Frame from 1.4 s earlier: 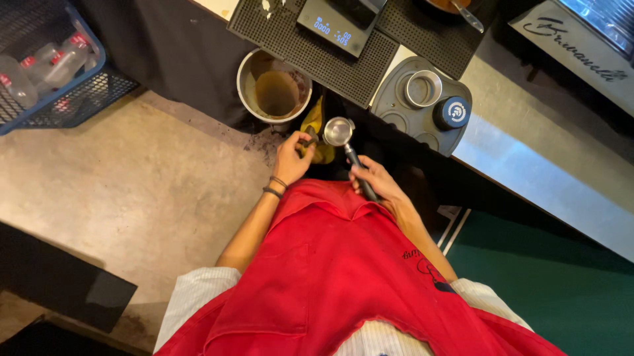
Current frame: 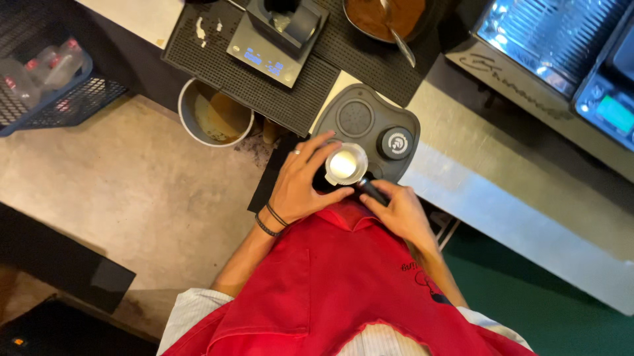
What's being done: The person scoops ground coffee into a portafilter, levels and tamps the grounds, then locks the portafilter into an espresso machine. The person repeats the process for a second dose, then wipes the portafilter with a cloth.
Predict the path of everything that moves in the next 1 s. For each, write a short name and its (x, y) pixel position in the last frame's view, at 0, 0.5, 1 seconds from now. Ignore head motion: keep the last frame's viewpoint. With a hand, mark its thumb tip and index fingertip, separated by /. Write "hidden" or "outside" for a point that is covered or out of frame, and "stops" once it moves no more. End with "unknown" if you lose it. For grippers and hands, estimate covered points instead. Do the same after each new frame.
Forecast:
portafilter with black handle: (362, 182) (310, 16) (301, 31)
silver dosing funnel ring: (346, 163) outside outside
left hand: (349, 191)/(339, 145) (274, 85)/(274, 87) (281, 105)/(285, 86)
right hand: (364, 199)/(363, 191) (321, 49)/(329, 46) (320, 37)/(331, 16)

